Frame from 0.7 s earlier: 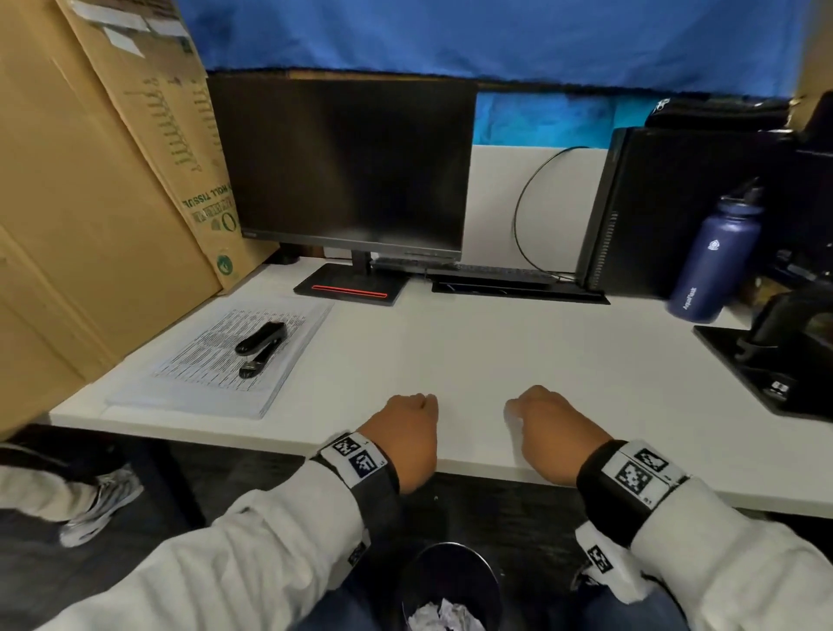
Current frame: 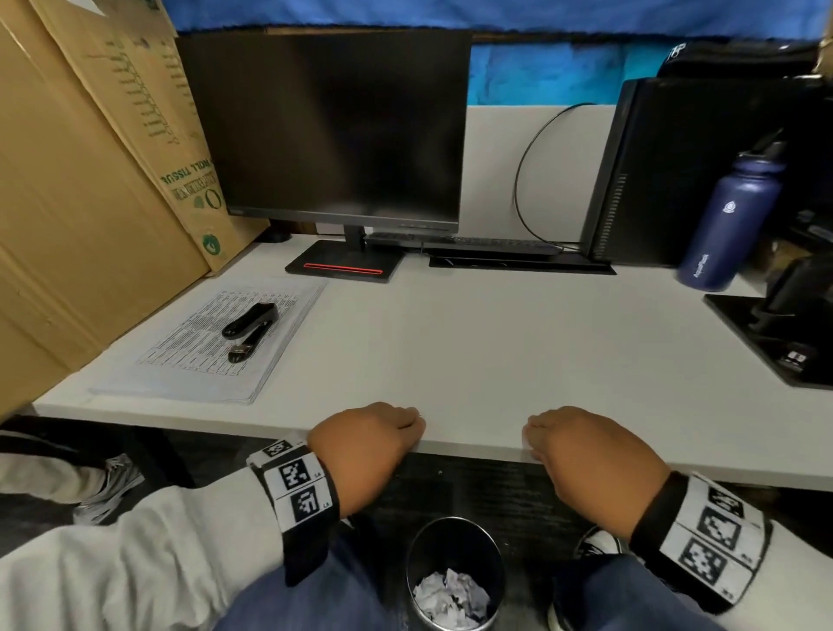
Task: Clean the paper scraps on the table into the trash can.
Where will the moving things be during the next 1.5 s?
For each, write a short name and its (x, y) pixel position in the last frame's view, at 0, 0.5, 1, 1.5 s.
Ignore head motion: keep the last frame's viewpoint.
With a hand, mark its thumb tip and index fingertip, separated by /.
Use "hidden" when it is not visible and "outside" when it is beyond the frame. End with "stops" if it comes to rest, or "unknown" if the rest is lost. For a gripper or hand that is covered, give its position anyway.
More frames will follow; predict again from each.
left hand: (391, 443)/(427, 411) (382, 451)/(403, 447) (446, 499)/(451, 489) (444, 526)/(452, 548)
right hand: (561, 478)/(547, 473) (565, 486)/(554, 478) (499, 545)/(498, 537) (484, 534)/(490, 530)

